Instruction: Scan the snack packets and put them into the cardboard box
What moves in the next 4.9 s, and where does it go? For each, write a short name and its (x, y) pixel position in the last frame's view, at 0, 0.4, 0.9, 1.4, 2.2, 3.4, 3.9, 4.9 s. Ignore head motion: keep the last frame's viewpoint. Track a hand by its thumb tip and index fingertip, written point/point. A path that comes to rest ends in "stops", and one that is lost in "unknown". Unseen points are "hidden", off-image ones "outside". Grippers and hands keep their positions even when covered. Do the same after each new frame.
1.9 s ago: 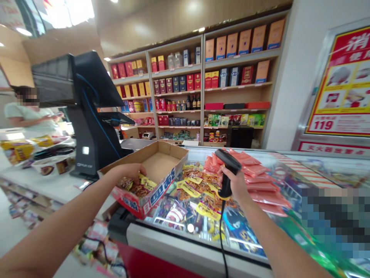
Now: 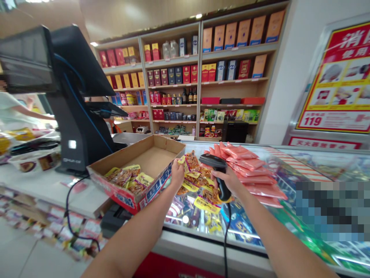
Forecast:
black handheld barcode scanner: (219, 171) (227, 163) (229, 161) (230, 161) (218, 172) (229, 161) (231, 160) (221, 169)
yellow snack packet: hidden hidden hidden (137, 180) (187, 157) (193, 165) hidden hidden
yellow snack packet: hidden hidden hidden hidden hidden hidden (136, 184) (194, 164)
left hand: (182, 163)/(183, 163) (194, 165)/(189, 158) (168, 164)/(170, 162) (141, 177)/(141, 173) (180, 157)/(181, 160) (188, 163)/(186, 154) (143, 184)/(145, 178) (186, 159)/(184, 162)
right hand: (210, 172)/(213, 178) (220, 162)/(219, 167) (223, 159)/(223, 163) (223, 159)/(222, 165) (210, 176)/(215, 178) (223, 160)/(223, 161) (225, 158)/(225, 163) (214, 167)/(215, 173)

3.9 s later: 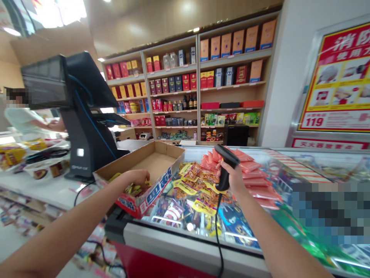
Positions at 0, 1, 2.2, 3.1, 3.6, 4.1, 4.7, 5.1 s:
black handheld barcode scanner: (226, 164) (216, 173) (220, 167) (222, 165) (222, 165) (217, 172) (218, 170) (220, 168)
yellow snack packet: (136, 188) (191, 168) (192, 168) hidden hidden hidden hidden hidden
yellow snack packet: hidden hidden hidden (139, 186) (187, 159) (191, 164) (189, 164) (193, 168)
left hand: (144, 188)/(146, 182) (184, 163)/(183, 166) unknown
right hand: (220, 162)/(220, 166) (210, 170)/(211, 176) (213, 165)/(214, 172) (215, 163)/(216, 170) (215, 164)/(214, 171) (210, 169)/(211, 176) (211, 168)/(211, 174) (213, 166)/(213, 172)

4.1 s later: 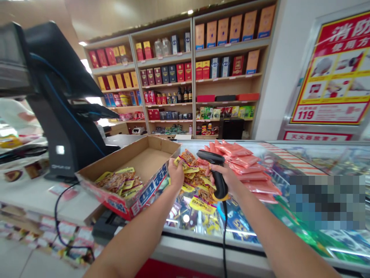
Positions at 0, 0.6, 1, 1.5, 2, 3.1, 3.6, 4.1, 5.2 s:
black handheld barcode scanner: (216, 168) (217, 166) (219, 163) (220, 161) (221, 162) (213, 171) (216, 166) (217, 164) (221, 161)
yellow snack packet: hidden hidden hidden hidden (126, 169) (182, 156) (191, 158) (198, 174) hidden
left hand: (180, 160)/(178, 164) (180, 160)/(178, 159) (183, 165)/(183, 157) (140, 170)/(145, 165) (129, 165)/(128, 163) (176, 156)/(178, 156) (183, 158)/(186, 156) (181, 163)/(183, 158) (144, 152)/(141, 155)
right hand: (208, 165)/(209, 173) (209, 164)/(209, 170) (211, 161)/(212, 168) (213, 160)/(213, 167) (213, 161)/(213, 166) (204, 171)/(207, 173) (208, 165)/(209, 172) (210, 162)/(211, 169) (213, 159)/(214, 167)

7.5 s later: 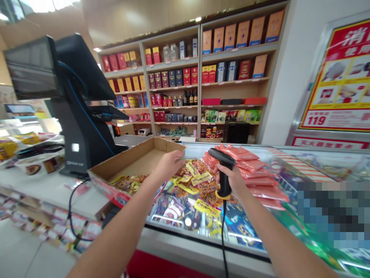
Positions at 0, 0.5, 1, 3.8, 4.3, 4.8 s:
yellow snack packet: hidden (138, 185) hidden (197, 169) stops
left hand: (183, 161)/(181, 157) (145, 178)/(138, 172) unknown

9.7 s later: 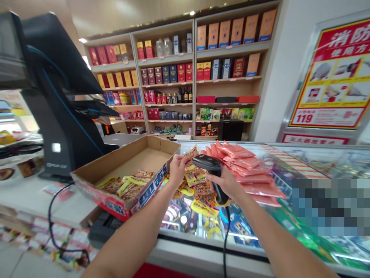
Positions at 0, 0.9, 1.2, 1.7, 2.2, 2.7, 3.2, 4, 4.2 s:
black handheld barcode scanner: (213, 173) (219, 167) (220, 166) (220, 167) (219, 166) (217, 169) (211, 175) (217, 170) (218, 169)
yellow snack packet: (190, 156) (190, 163) (190, 163) hidden hidden hidden hidden hidden hidden
yellow snack packet: hidden hidden hidden (143, 178) (166, 171) (191, 164) (190, 167) stops
left hand: (187, 158)/(183, 159) (180, 158)/(179, 157) (178, 156)/(179, 153) (151, 173)/(143, 170) unknown
right hand: (204, 175)/(209, 181) (211, 166)/(213, 172) (211, 165)/(213, 171) (211, 165)/(212, 171) (211, 165)/(212, 170) (207, 169)/(209, 176) (202, 176)/(206, 182) (208, 168)/(210, 175) (208, 168)/(210, 174)

